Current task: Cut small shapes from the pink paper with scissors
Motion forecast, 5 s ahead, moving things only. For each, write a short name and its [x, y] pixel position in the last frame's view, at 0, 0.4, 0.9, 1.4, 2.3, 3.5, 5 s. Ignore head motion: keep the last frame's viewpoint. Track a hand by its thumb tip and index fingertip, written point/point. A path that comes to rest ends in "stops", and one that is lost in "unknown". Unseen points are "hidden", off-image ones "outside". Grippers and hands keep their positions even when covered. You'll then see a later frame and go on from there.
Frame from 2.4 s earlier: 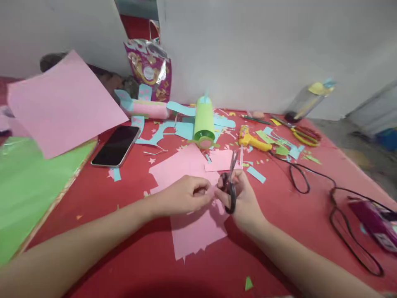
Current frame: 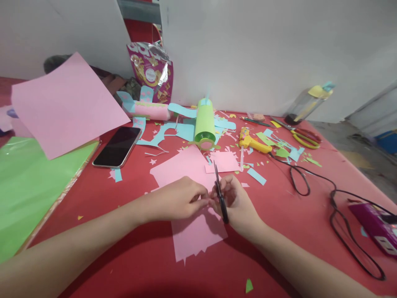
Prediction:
black-handled scissors: [220, 193] [227, 188] [226, 187] [213, 196] stops
small pink paper piece: [210, 199] [211, 194] [204, 173] [200, 167] [203, 168] [203, 170] [201, 171]
left hand: [209, 200]/[198, 213] [212, 196]/[203, 207] [203, 174]/[197, 183] [200, 165]/[192, 177] [201, 172]/[199, 180] [202, 172]/[199, 180] [201, 174]/[197, 183]
right hand: [206, 205]/[224, 190] [212, 196]/[230, 185] [218, 189]/[227, 186] [222, 213]/[219, 197] [224, 210]/[219, 198] [227, 208]/[220, 198] [221, 206]/[219, 199]

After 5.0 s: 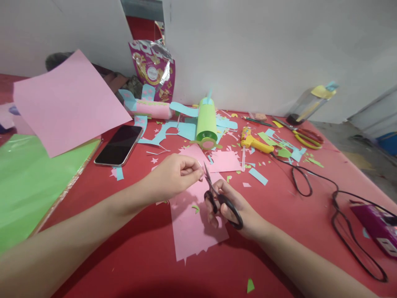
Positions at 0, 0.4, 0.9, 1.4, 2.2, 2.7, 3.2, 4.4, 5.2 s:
small pink paper piece: [203, 171] [204, 172] [204, 171] [206, 173] [207, 175] [208, 177] [209, 179] [209, 181] [210, 182]
left hand: [204, 173]/[199, 182] [203, 174]/[199, 183] [204, 174]/[200, 184] [209, 173]/[203, 186] [207, 175]/[203, 187] [208, 176]/[200, 190] [209, 177]/[202, 193] [212, 179]/[205, 195] [211, 181]/[205, 198]
right hand: [224, 206]/[221, 199] [225, 206]/[220, 199] [223, 206]/[219, 199] [226, 203]/[221, 198] [222, 202]/[220, 198] [224, 202]/[220, 199] [220, 206]/[218, 202] [217, 207]/[215, 204] [216, 207]/[213, 204]

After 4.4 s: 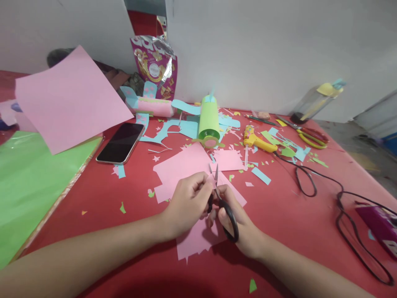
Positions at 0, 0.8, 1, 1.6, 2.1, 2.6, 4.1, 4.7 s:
black-handled scissors: [218, 197] [218, 198] [217, 199] [216, 197] [235, 183] [233, 182] [222, 184] [219, 194]
small pink paper piece: [212, 180] [212, 181] [212, 181] [211, 179] [216, 189] [216, 191] [206, 165] [208, 169]
left hand: [215, 178]/[208, 195] [214, 181]/[208, 197] [214, 180]/[207, 196] [211, 180]/[203, 196] [214, 189]/[206, 200] [211, 193]/[207, 203] [206, 166]/[201, 178] [208, 170]/[201, 182]
right hand: [220, 207]/[217, 204] [220, 207]/[215, 204] [220, 207]/[215, 204] [211, 206]/[217, 203] [223, 190]/[237, 183] [218, 193]/[234, 183] [218, 190]/[228, 190] [227, 204]/[223, 197]

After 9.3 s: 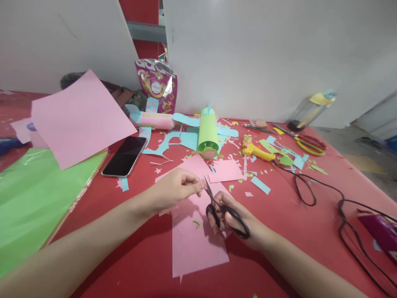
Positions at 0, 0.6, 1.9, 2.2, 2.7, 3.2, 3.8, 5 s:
left hand: [206, 185]/[196, 198] [209, 186]/[200, 199] [208, 186]/[198, 199] [210, 187]/[198, 199] [209, 187]/[198, 200] [208, 186]/[198, 199] [205, 185]/[197, 199] [210, 183]/[205, 198]
right hand: [227, 214]/[220, 212] [234, 215]/[220, 212] [230, 211]/[221, 211] [230, 214]/[221, 212] [228, 211]/[221, 212] [229, 211]/[222, 211] [225, 211]/[221, 212] [234, 208]/[222, 209]

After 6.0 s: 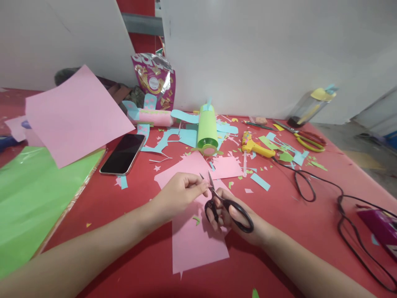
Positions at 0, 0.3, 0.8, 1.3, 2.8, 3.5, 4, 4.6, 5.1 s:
black-handled scissors: [219, 199] [219, 200] [218, 200] [217, 201] [215, 205] [215, 201] [231, 191] [229, 191] [232, 189]
small pink paper piece: [208, 184] [208, 184] [208, 184] [210, 185] [210, 187] [210, 190] [216, 200] stops
left hand: [210, 182]/[207, 198] [210, 183]/[206, 200] [209, 184]/[205, 199] [212, 183]/[212, 200] [210, 186]/[208, 205] [210, 186]/[208, 204] [220, 201]/[211, 217] [214, 197]/[210, 209] [213, 195]/[209, 208]
right hand: [233, 209]/[222, 208] [231, 208]/[220, 209] [228, 207]/[220, 209] [226, 209]/[218, 209] [217, 212]/[215, 212] [217, 207]/[220, 206] [217, 201]/[232, 190] [214, 203]/[229, 191] [216, 200]/[233, 190]

